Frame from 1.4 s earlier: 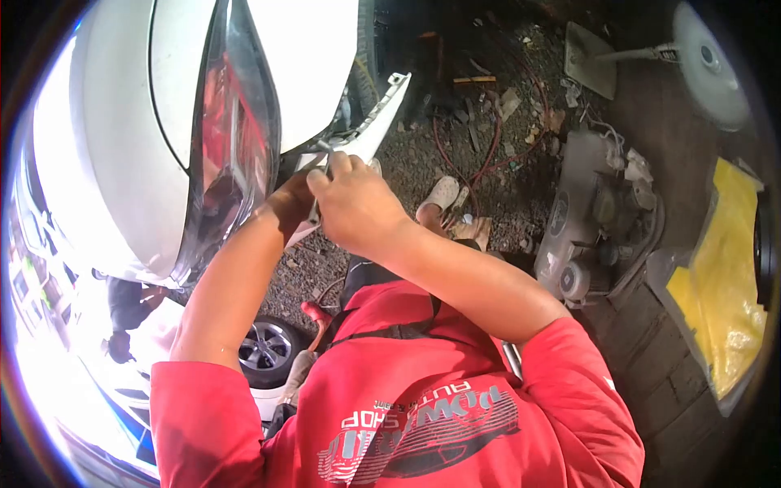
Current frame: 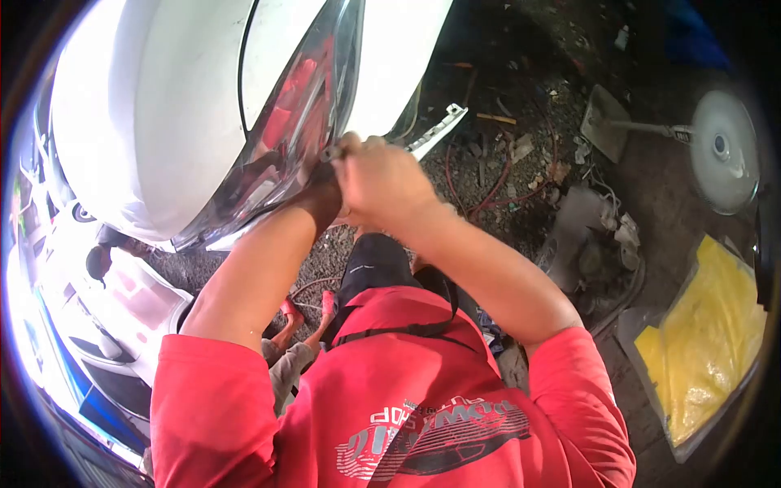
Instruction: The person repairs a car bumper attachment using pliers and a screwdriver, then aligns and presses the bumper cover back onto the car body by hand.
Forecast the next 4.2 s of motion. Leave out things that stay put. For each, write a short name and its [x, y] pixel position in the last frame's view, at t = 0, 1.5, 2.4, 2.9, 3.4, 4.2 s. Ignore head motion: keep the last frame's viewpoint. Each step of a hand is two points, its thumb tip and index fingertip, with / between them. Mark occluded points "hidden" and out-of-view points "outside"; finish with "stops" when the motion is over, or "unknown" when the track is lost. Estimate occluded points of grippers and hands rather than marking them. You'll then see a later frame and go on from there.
L-shaped metal socket wrench: [339, 152] [393, 132] [358, 172] [347, 157] [390, 120] [342, 159]
left hand: [367, 206]/[366, 204] [381, 213]/[382, 205] [385, 206]/[377, 202] [387, 208]/[378, 202] [385, 204]/[384, 204] [373, 209]/[372, 206]
right hand: [344, 164]/[357, 149] [390, 108]/[397, 117] [347, 215]/[356, 185] [350, 167]/[359, 152] [384, 113]/[393, 106] [346, 172]/[356, 155]

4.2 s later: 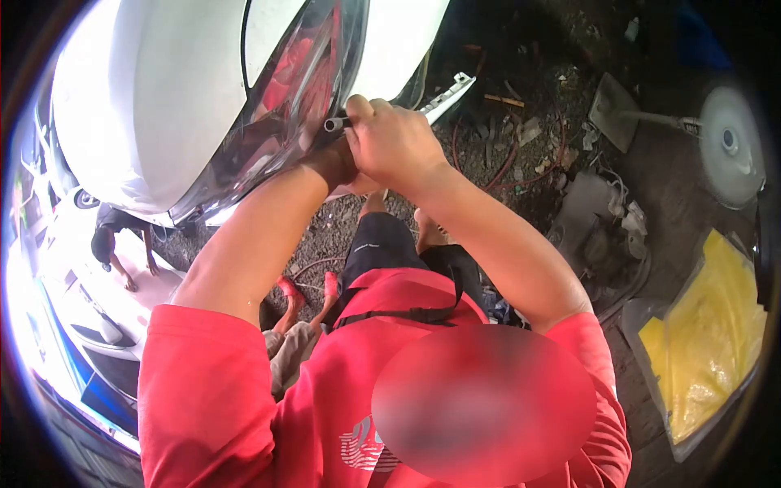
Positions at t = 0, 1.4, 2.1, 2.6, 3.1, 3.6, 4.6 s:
L-shaped metal socket wrench: [345, 124] [396, 164] [477, 221] [447, 208] [458, 212] [467, 210] [569, 191]
orange-handled screwdriver: hidden hidden hidden hidden [475, 47] [491, 57] [653, 243]
left hand: [377, 178]/[376, 176] [371, 180]/[378, 171] [463, 224]/[476, 203] [447, 222]/[438, 222] [457, 218]/[454, 221] [480, 200]/[474, 201] [523, 261]/[519, 203]
right hand: [350, 134]/[360, 117] [460, 185]/[460, 165] [504, 232]/[497, 222] [540, 158]/[539, 156] [471, 58]/[471, 57] [527, 128]/[523, 127] [642, 215]/[604, 100]

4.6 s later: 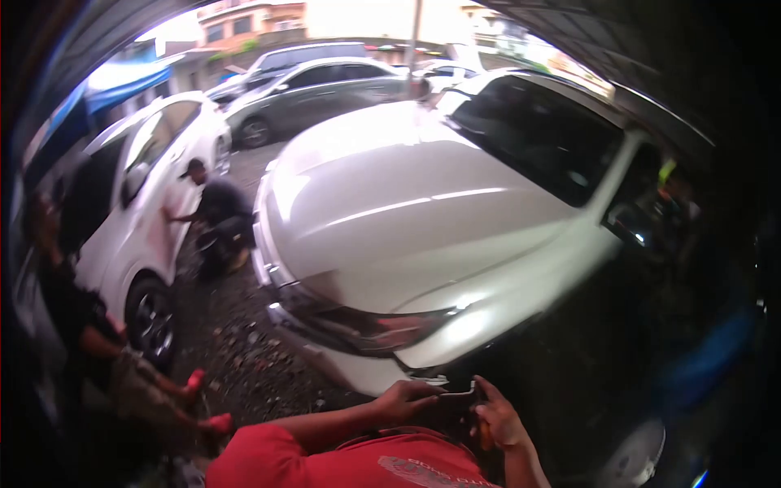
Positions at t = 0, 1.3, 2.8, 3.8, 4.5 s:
L-shaped metal socket wrench: [458, 393] [392, 373] [403, 445] [473, 425] [470, 433]
orange-handled screwdriver: [484, 429] [419, 415] hidden [497, 441] [487, 450]
left hand: [436, 402]/[442, 393] [366, 389]/[373, 374] [402, 447]/[396, 444] [459, 426]/[463, 420] [470, 436]/[457, 442]
right hand: [479, 409]/[480, 378] [408, 387]/[401, 357] [458, 468]/[453, 464] [492, 446]/[489, 431] [482, 458]/[475, 446]

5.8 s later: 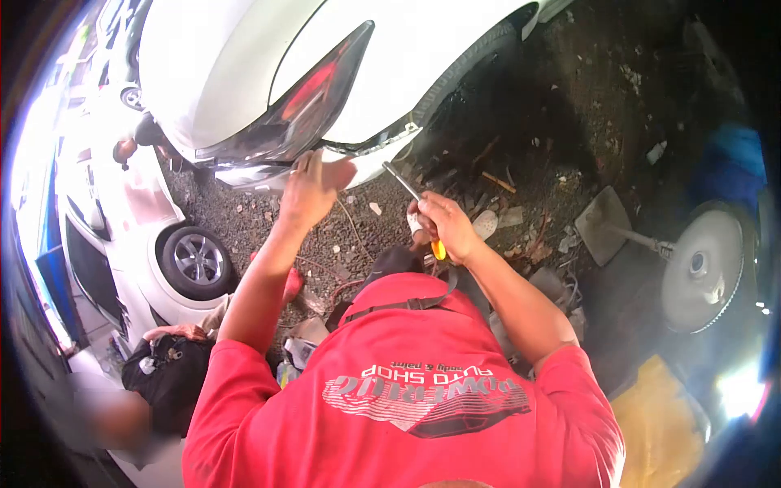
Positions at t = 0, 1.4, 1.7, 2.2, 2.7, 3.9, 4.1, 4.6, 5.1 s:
L-shaped metal socket wrench: [405, 185] [363, 163] [363, 162] [361, 164] [362, 163] hidden hidden [390, 178] [369, 176]
orange-handled screwdriver: [437, 246] [373, 218] [375, 217] [345, 219] [344, 222] [416, 162] [427, 153] [426, 164] [424, 179]
left hand: [335, 186]/[321, 152] [330, 184]/[318, 159] [334, 180]/[321, 154] [336, 199]/[321, 166] [341, 227]/[343, 237] [436, 136]/[435, 138] [450, 137]/[446, 132] [413, 164]/[413, 150] [354, 198]/[340, 169]
right hand: [417, 205]/[412, 216] [373, 169]/[364, 182] [374, 169]/[368, 183] [372, 166]/[365, 177] [371, 164]/[367, 183] [404, 164]/[410, 160] [409, 175]/[417, 154] [394, 196]/[391, 178] [386, 194]/[384, 182]

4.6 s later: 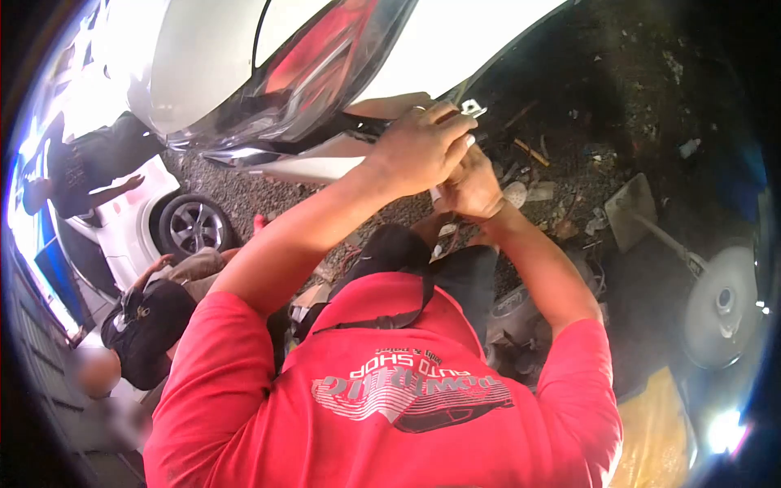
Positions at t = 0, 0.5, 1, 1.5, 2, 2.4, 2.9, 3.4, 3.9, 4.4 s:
L-shaped metal socket wrench: [430, 152] [404, 152] [408, 153] [408, 151] [410, 148] [409, 144] [405, 142] [410, 147] [399, 151] [399, 150]
orange-handled screwdriver: [480, 139] [482, 162] [434, 195] [397, 220] [372, 212] [402, 217] [394, 212] [397, 204] hidden hidden
left hand: [468, 140]/[467, 119] [380, 181]/[361, 141] [375, 184]/[366, 139] [404, 231]/[395, 233] [380, 220]/[376, 203] [404, 218]/[417, 216] [399, 240]/[401, 203] [397, 237]/[394, 204] [392, 227]/[387, 196] [503, 148]/[492, 139]
right hand: [434, 178]/[432, 154] [428, 178]/[426, 161] [421, 167]/[417, 174] [422, 161]/[416, 179] [421, 158]/[418, 174] [422, 146]/[424, 173] [420, 140]/[417, 168] [422, 141]/[415, 166] [408, 144]/[407, 173] [413, 134]/[400, 156]

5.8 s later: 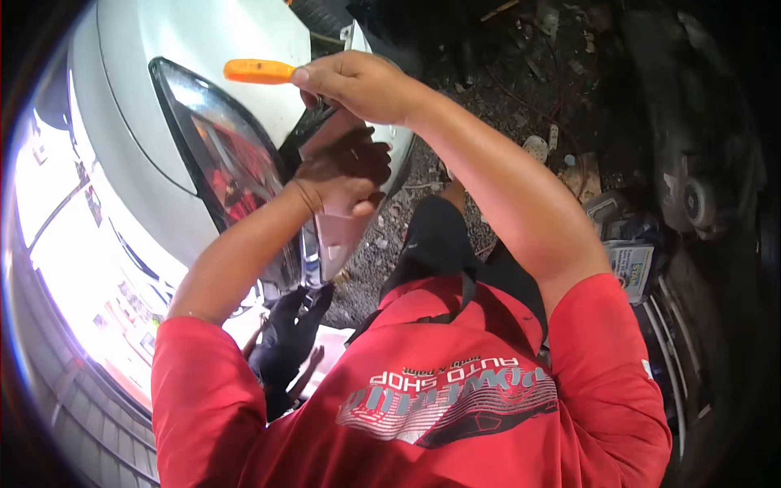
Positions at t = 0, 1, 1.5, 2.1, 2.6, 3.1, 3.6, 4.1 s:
L-shaped metal socket wrench: [327, 112] [343, 96] [367, 91] [373, 99] [385, 106] [375, 106] [372, 103] [366, 91]
orange-handled screwdriver: [266, 72] [284, 18] outside [371, 14] [363, 99] [357, 211] [341, 212] hidden
left hand: [368, 196]/[379, 170] [342, 115]/[341, 92] [354, 118]/[352, 104] [363, 115]/[350, 103] [357, 111]/[346, 98] [352, 108]/[349, 91] [356, 107]/[350, 91] [364, 106]/[355, 89]
right hand: [292, 86]/[314, 110] [293, 20]/outside [344, 56]/[327, 40] [362, 55]/[344, 34] [385, 133]/[412, 116] [346, 233]/[352, 162] [327, 194]/[334, 179] [282, 17]/outside

